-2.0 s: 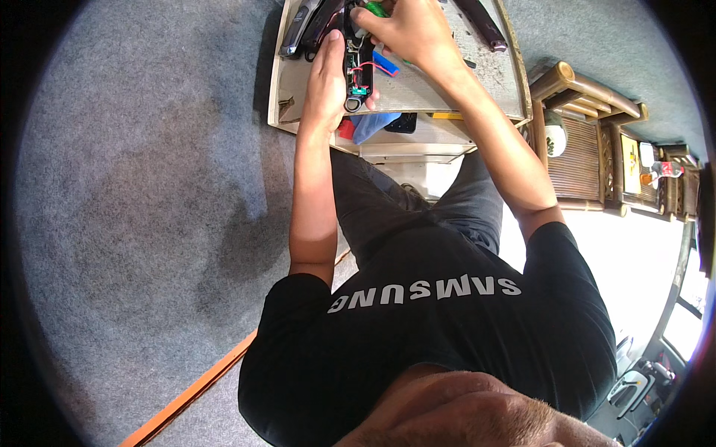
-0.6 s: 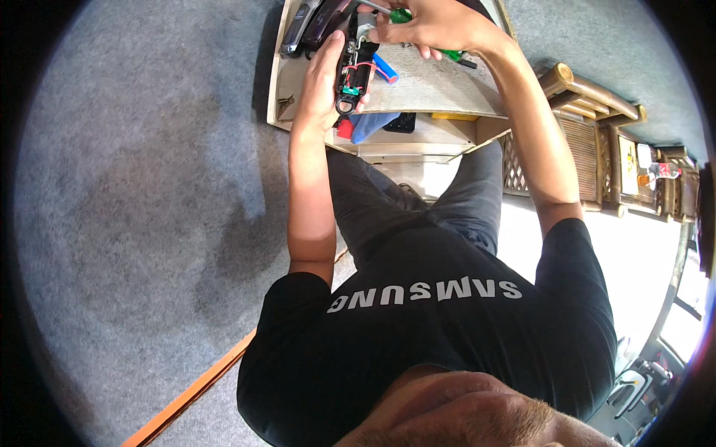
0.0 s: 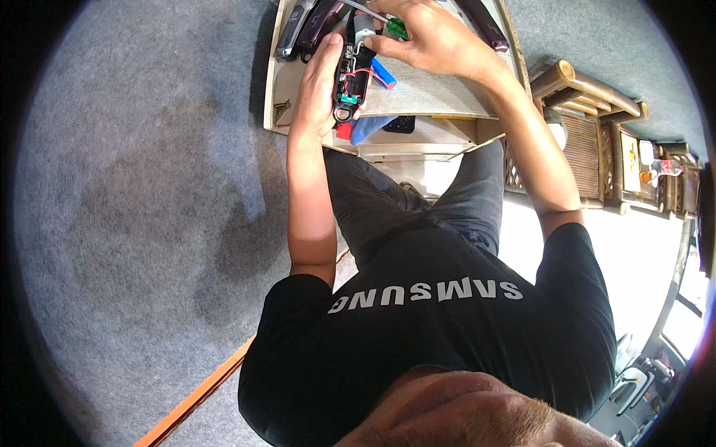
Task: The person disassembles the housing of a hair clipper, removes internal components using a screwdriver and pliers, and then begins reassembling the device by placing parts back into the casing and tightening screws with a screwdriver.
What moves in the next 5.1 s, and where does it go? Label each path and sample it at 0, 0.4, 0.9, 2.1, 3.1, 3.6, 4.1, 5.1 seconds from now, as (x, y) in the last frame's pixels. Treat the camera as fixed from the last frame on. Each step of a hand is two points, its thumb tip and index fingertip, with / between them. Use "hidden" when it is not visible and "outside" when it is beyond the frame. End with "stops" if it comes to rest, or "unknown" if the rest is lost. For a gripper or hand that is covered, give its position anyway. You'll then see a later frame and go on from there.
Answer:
left hand: (329, 36)/(366, 62) (327, 36)/(367, 61) (325, 37)/(357, 36) (337, 37)/(346, 19) (333, 46)/(332, 20) (332, 45)/(339, 22) (333, 46)/(335, 20) (331, 43)/(344, 18)
right hand: (375, 40)/(373, 9) (374, 34)/(380, 0) (373, 38)/outside (382, 37)/(387, 12) (366, 28)/(385, 33) (368, 26)/(373, 29) (364, 27)/(371, 27) (362, 47)/(371, 18)

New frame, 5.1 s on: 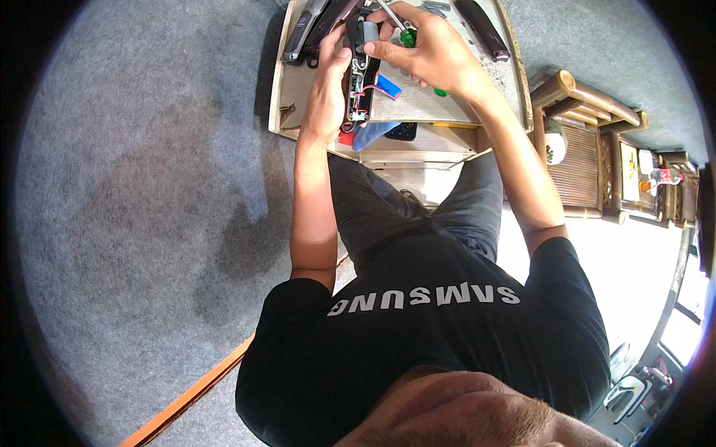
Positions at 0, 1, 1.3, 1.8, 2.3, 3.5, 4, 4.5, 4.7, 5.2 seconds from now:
open black hair clipper with motor and battery: (361, 70) (353, 71) (353, 72) (360, 70) (363, 70) (347, 76) (350, 76) (356, 76) stops
green-handled screwdriver: (408, 38) (419, 35) (428, 63) (404, 56) (400, 55) (472, 69) (494, 75) (463, 84) (449, 79) (419, 18)
left hand: (338, 48)/(351, 24) (326, 41)/(362, 40) (330, 45)/(366, 53) (337, 47)/(356, 29) (337, 46)/(353, 27) (335, 48)/(352, 61) (344, 47)/(352, 49) (345, 50)/(355, 46) (348, 53)/(356, 46) (348, 52)/(362, 44)
right hand: (367, 53)/(378, 25) (423, 61)/(375, 42) (396, 55)/(396, 47) (372, 61)/(381, 48) (373, 58)/(387, 46) (498, 73)/(449, 18) (490, 78)/(433, 31) (407, 67)/(411, 77) (393, 66)/(400, 77) (378, 43)/(390, 50)

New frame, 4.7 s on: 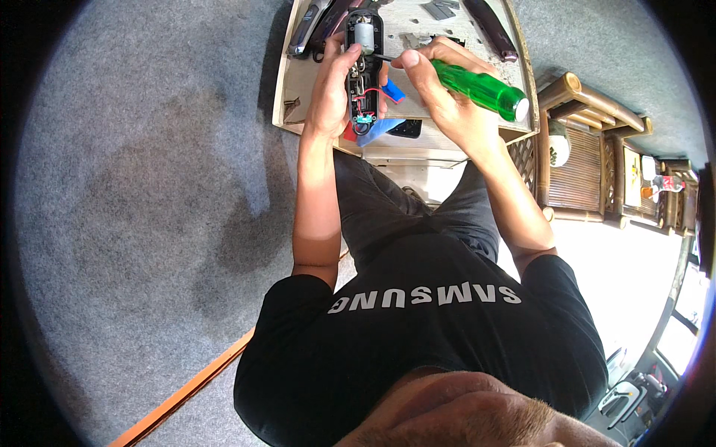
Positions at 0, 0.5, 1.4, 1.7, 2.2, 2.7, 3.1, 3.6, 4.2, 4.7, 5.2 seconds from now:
green-handled screwdriver: (456, 77) (428, 15) (454, 44) (476, 44) (486, 53) (493, 73) (487, 72) (496, 74) (442, 81) (426, 85) (422, 86)
left hand: (354, 48)/(362, 41) (354, 47)/(368, 39) (354, 45)/(370, 38) (350, 46)/(369, 40) (346, 39)/(367, 50) (340, 38)/(372, 46) (341, 43)/(371, 49) (331, 40)/(372, 64) (350, 46)/(373, 40) (359, 50)/(367, 39) (341, 50)/(378, 61)
right hand: (400, 62)/(407, 74) (386, 39)/(398, 46) (393, 37)/(401, 54) (415, 27)/(412, 46) (439, 24)/(420, 46) (458, 36)/(433, 53) (449, 44)/(430, 59) (463, 41)/(436, 50) (402, 60)/(407, 58) (387, 70)/(391, 59) (384, 73)/(388, 57)

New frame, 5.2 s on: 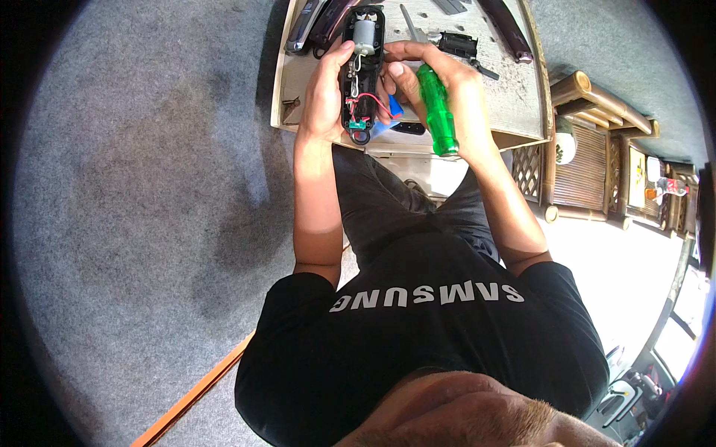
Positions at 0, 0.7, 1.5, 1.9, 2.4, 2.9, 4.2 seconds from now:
green-handled screwdriver: (432, 87) (430, 87) (426, 70) (416, 62) (412, 67) (409, 68) (418, 69)
left hand: (344, 46)/(384, 57) (345, 43)/(379, 63) (341, 42)/(376, 31) (347, 38)/(363, 12) (354, 38)/(370, 18) (351, 38)/(369, 15) (338, 39)/(375, 26)
right hand: (391, 72)/(395, 54) (390, 71)/(393, 48) (390, 59)/(395, 34) (387, 56)/(390, 15) (388, 62)/(394, 20) (386, 62)/(400, 21) (390, 58)/(400, 21)

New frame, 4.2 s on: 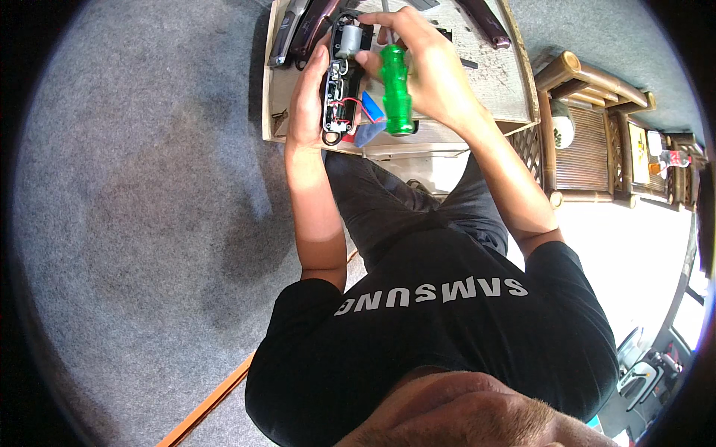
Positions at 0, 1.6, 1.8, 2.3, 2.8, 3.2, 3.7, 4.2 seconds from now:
left hand: (315, 51)/(350, 33) (331, 54)/(342, 34) (329, 53)/(344, 40) (322, 52)/(350, 54) (303, 47)/(367, 88) (306, 47)/(366, 89) (318, 48)/(343, 33) (321, 48)/(345, 38)
right hand: (366, 62)/(370, 25) (371, 59)/(378, 37) (370, 59)/(378, 39) (369, 61)/(379, 43) (369, 62)/(380, 43) (368, 62)/(378, 43) (370, 56)/(379, 33) (376, 67)/(371, 49)

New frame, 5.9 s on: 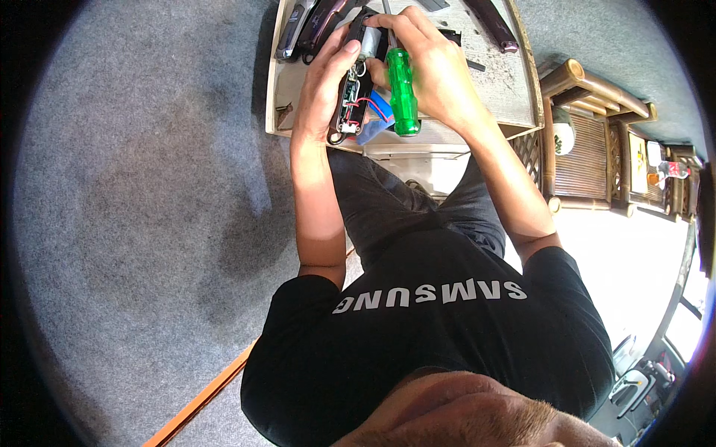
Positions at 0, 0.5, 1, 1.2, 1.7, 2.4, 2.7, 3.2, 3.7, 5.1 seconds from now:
green-handled screwdriver: (399, 72) (412, 63) (424, 50) (423, 49) (457, 44) (410, 64) (411, 65) (404, 66) (396, 64) (450, 72)
left hand: (354, 44)/(367, 25) (349, 43)/(369, 26) (345, 40)/(369, 26) (352, 42)/(369, 25) (342, 39)/(364, 39) (337, 40)/(359, 46) (338, 41)/(359, 46) (342, 41)/(359, 45) (342, 37)/(357, 32) (340, 40)/(359, 46)
right hand: (375, 68)/(376, 26) (380, 64)/(377, 22) (378, 58)/(372, 19) (375, 59)/(371, 25) (394, 20)/(383, 14) (373, 51)/(374, 39) (371, 50)/(375, 41) (374, 63)/(378, 50) (370, 63)/(375, 50) (390, 52)/(403, 64)

